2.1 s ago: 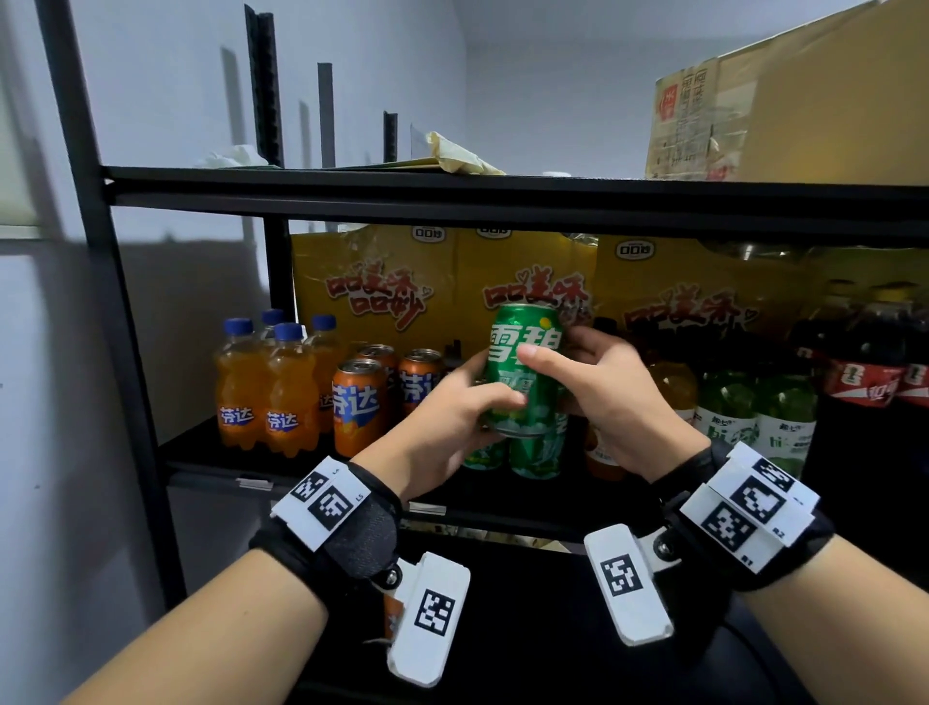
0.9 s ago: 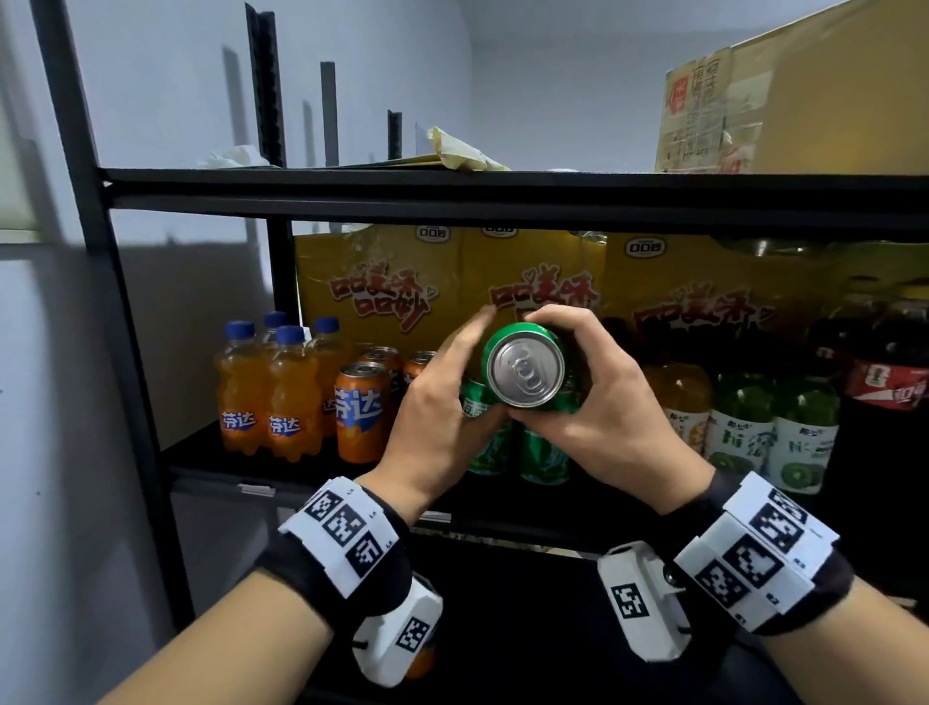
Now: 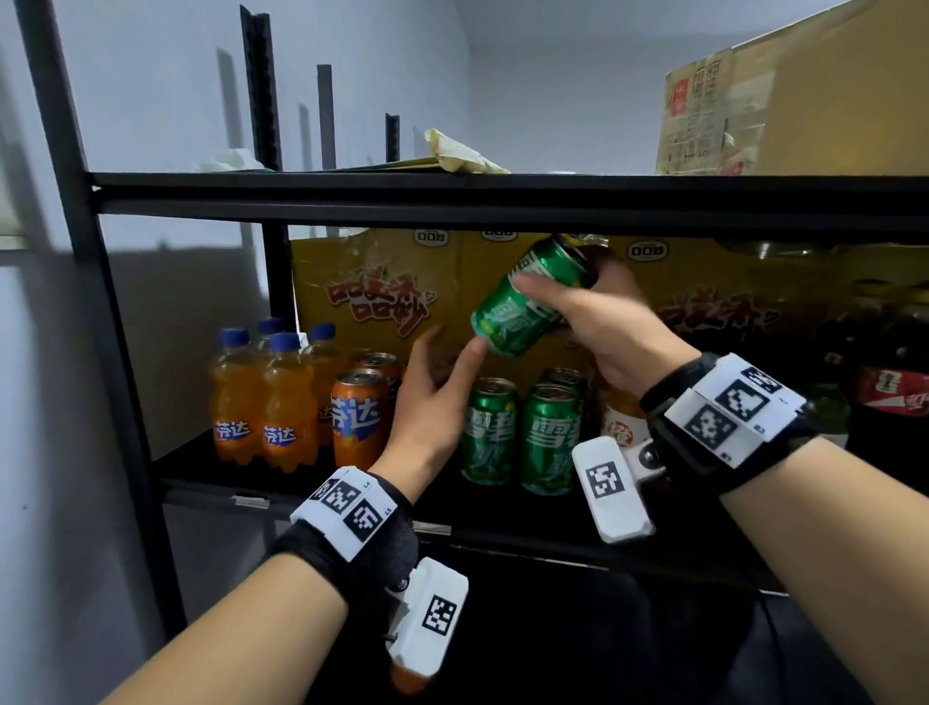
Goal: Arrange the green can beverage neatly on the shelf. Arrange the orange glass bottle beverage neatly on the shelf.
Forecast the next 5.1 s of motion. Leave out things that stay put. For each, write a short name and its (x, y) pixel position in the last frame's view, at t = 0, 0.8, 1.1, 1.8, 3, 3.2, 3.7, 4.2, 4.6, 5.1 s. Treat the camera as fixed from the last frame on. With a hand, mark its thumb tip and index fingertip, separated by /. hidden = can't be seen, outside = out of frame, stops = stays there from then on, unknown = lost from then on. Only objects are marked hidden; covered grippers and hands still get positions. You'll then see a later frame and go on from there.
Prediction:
green Sprite can: (530, 297) hidden hidden (486, 373) stops
green Sprite can: (491, 432) (470, 422) (466, 425) stops
green Sprite can: (550, 439) (550, 439) (550, 439) (535, 442) (527, 434) stops
orange juice bottle with black cap: hidden hidden hidden (632, 408) (632, 408) (632, 408) (634, 426) (643, 420) (626, 429) (626, 428)
left hand: (486, 338)/(448, 315) (517, 434)/(483, 392) (511, 435)/(475, 388) (507, 443)/(487, 401) (481, 433)/(435, 387) (493, 452)/(469, 410) (633, 484)/(608, 421) (654, 443)/(621, 417) (626, 463)/(615, 423) (606, 447)/(604, 424)
right hand: (507, 277)/(534, 265) (470, 380)/(481, 370) (462, 381)/(474, 383) (524, 365)/(573, 348) (539, 406)/(565, 401) (557, 465)/(574, 454) (659, 496)/(661, 468) (650, 470)/(662, 438) (633, 434)/(622, 420) (651, 437)/(640, 418)

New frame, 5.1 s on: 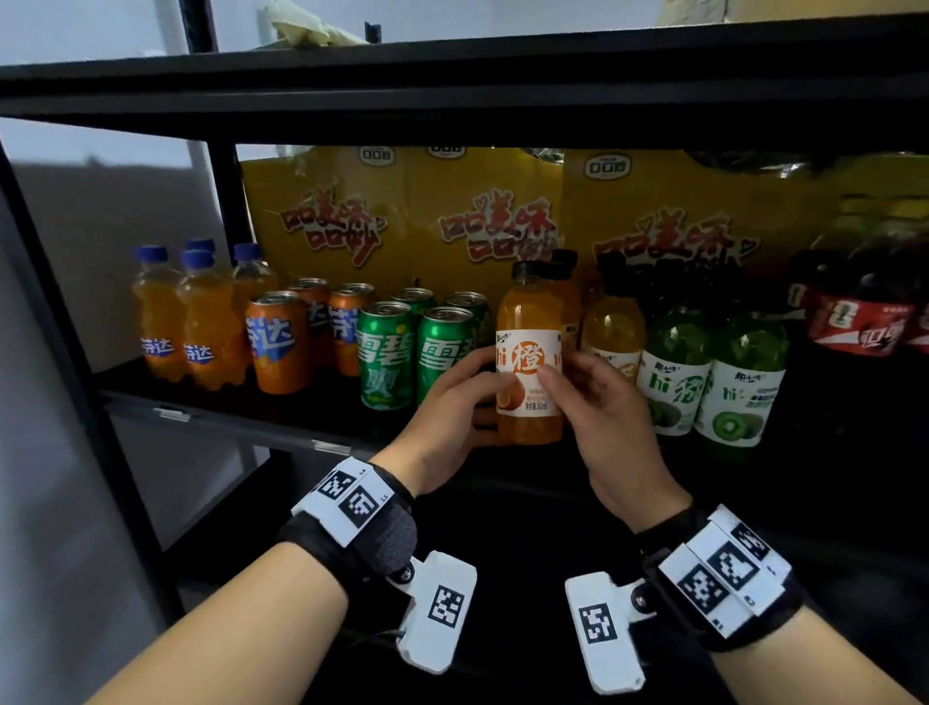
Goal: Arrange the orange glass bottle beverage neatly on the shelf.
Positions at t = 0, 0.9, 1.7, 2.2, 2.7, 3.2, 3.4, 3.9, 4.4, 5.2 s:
orange juice bottle with black cap: (530, 356) (529, 375) (512, 365) (512, 368) (524, 357) stops
yellow mango juice bottle with black cap: (614, 334) (614, 334) (607, 357) (605, 358) (595, 367) (583, 367) (581, 361) (580, 345) (579, 349) (608, 362)
left hand: (512, 377)/(519, 355) (539, 346)/(514, 360) (524, 388)/(500, 343) (505, 381)/(468, 353) (600, 354)/(578, 313) (593, 362)/(579, 342) (574, 380)/(594, 358) (580, 364)/(588, 366) (568, 371)/(579, 365) (596, 389)/(600, 365)
right hand: (547, 364)/(548, 346) (570, 340)/(540, 356) (603, 281)/(605, 248) (598, 298)/(593, 265) (601, 268)/(605, 217) (585, 320)/(599, 308) (599, 310)/(596, 309) (590, 321)/(600, 304) (578, 332)/(593, 313) (593, 348)/(601, 328)

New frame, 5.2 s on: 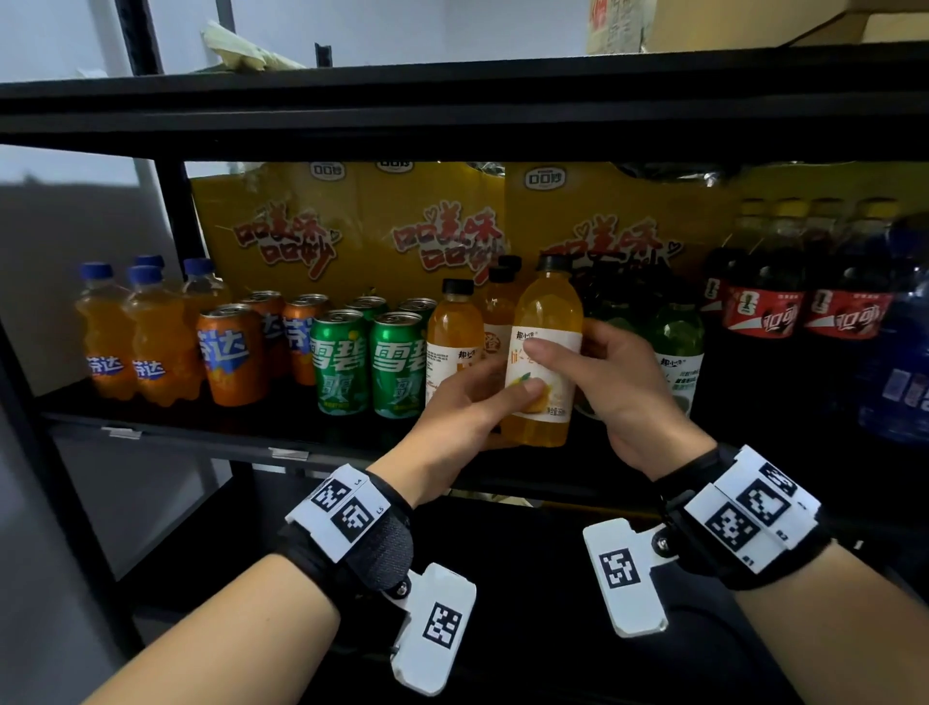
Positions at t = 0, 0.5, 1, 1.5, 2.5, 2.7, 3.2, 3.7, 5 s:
orange juice bottle with black cap: (454, 352) (454, 352) (454, 352) (454, 352) (454, 352) (454, 352) (454, 352) (454, 352) (439, 366)
yellow mango juice bottle with black cap: (544, 355) (537, 361) (540, 351) (540, 336) (569, 363) (597, 371) (634, 382) (606, 377) (606, 377)
yellow mango juice bottle with black cap: hidden hidden hidden hidden hidden (556, 324) (556, 324) (556, 324) (530, 355)
left hand: (534, 379)/(538, 358) (544, 382)/(538, 364) (530, 320)/(549, 338) (549, 362)/(529, 338) (589, 409)/(563, 346) (616, 416)/(589, 361) (655, 432)/(612, 368) (525, 295)/(520, 286) (471, 326)/(482, 294)
right hand: (528, 341)/(537, 324) (527, 347)/(537, 327) (556, 298)/(523, 327) (561, 289)/(529, 331) (562, 328)/(579, 279) (584, 317)/(604, 272) (616, 326)/(635, 280) (554, 259)/(558, 235) (512, 297)/(525, 270)

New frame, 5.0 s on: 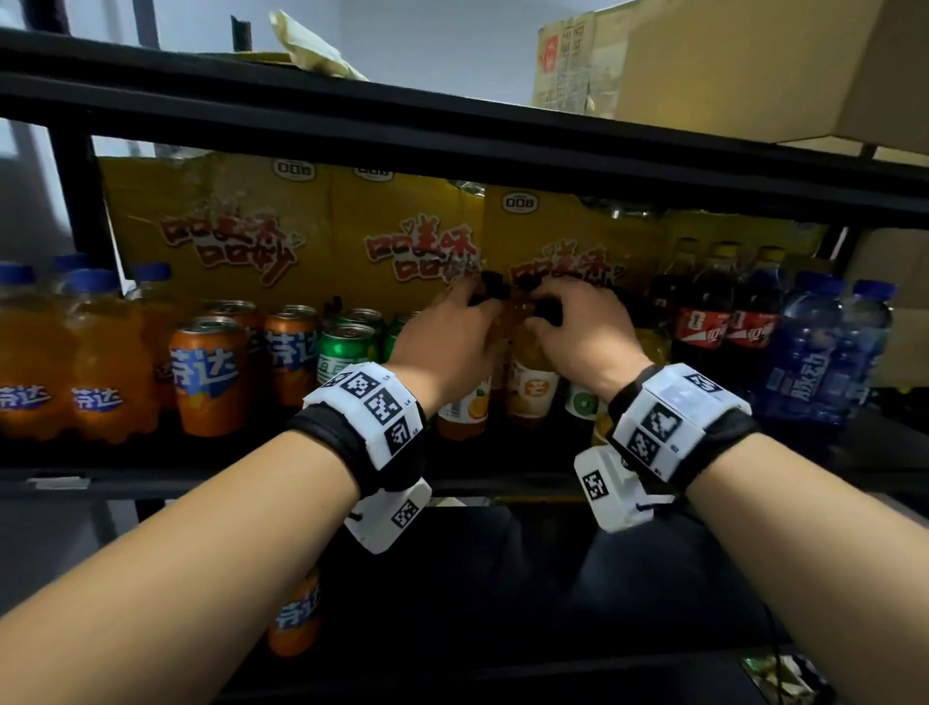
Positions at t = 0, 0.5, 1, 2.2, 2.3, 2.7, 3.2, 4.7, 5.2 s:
orange juice bottle with black cap: (464, 381) (472, 369) (472, 369) (466, 370) (467, 371) (486, 385) (472, 401) (377, 583) (380, 582)
yellow mango juice bottle with black cap: (534, 366) (548, 405) (540, 412) (538, 382) (536, 387) (544, 388) (547, 401) (439, 579) (437, 581)
left hand: (494, 341)/(495, 311) (565, 401)/(556, 362) (563, 413)/(535, 372) (508, 315)/(492, 273) (499, 318)/(491, 282) (536, 333)/(511, 303) (521, 363)/(497, 351) (415, 575)/(377, 547) (397, 570)/(363, 518)
right hand: (529, 314)/(533, 289) (552, 304)/(577, 284) (531, 373)/(550, 348) (516, 394)/(541, 358) (516, 395)/(540, 362) (516, 395)/(546, 363) (504, 416)/(529, 369) (418, 617)/(432, 565) (434, 594)/(459, 540)

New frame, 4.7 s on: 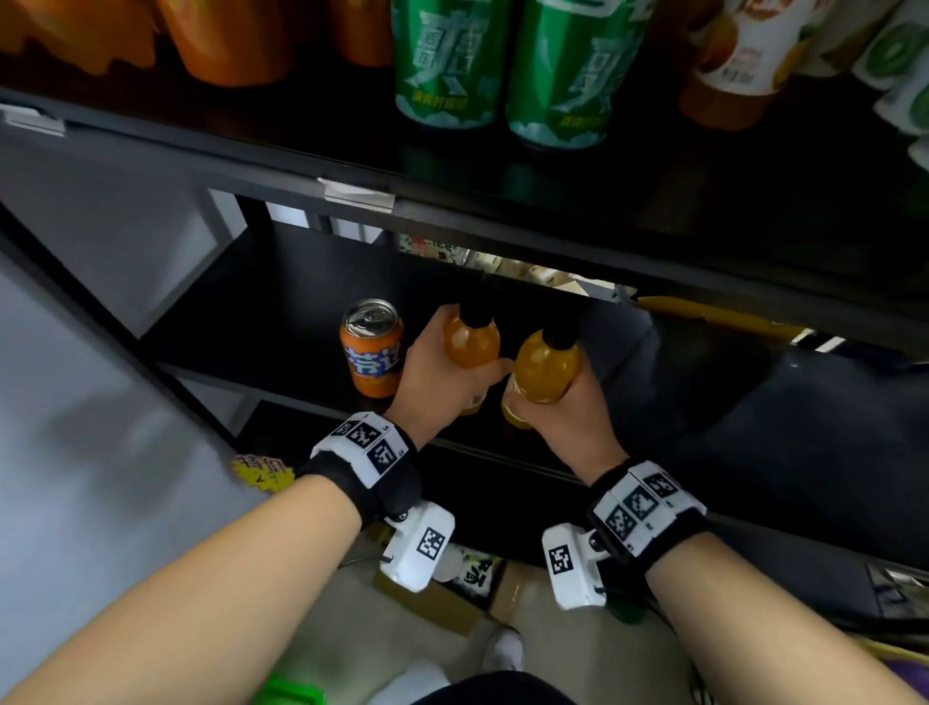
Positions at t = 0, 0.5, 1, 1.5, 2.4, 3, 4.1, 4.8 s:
orange juice bottle with black cap: hidden outside outside outside outside hidden (781, 17) outside
left hand: (514, 363)/(475, 317) (492, 353)/(460, 278) (562, 385)/(564, 313) (845, 220)/(809, 169) (765, 201)/(732, 173) (761, 196)/(713, 177) outside outside
right hand: (508, 402)/(537, 355) (532, 390)/(579, 338) (641, 377)/(678, 320) outside outside outside outside outside

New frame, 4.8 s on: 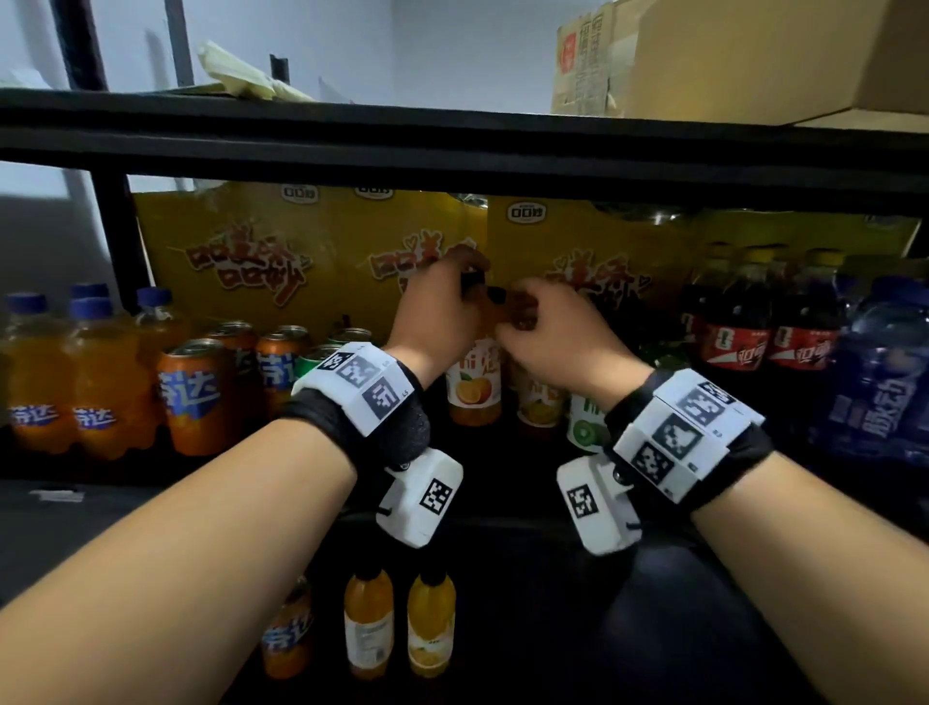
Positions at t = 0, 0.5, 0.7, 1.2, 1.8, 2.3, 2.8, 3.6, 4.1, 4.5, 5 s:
orange juice bottle with black cap: (475, 356) (490, 365) (487, 370) (481, 389) (490, 388) (495, 390) (492, 389) (480, 384) (487, 380) (494, 392) (487, 391)
left hand: (481, 287)/(488, 263) (466, 302)/(465, 285) (472, 375)/(496, 373) (488, 411)/(486, 385) (487, 421)/(468, 366) (484, 422)/(476, 389) (483, 414)/(475, 388) (468, 413)/(472, 387) (477, 414)/(469, 378) (484, 421)/(469, 379) (485, 427)/(483, 397)
right hand: (491, 327)/(497, 300) (481, 376)/(508, 338) (494, 380)/(508, 353) (498, 402)/(499, 386) (503, 409)/(499, 388) (499, 412)/(509, 393) (500, 409)/(496, 387) (503, 411)/(505, 387) (499, 414)/(507, 390) (493, 411)/(502, 392) (498, 405)/(503, 383)

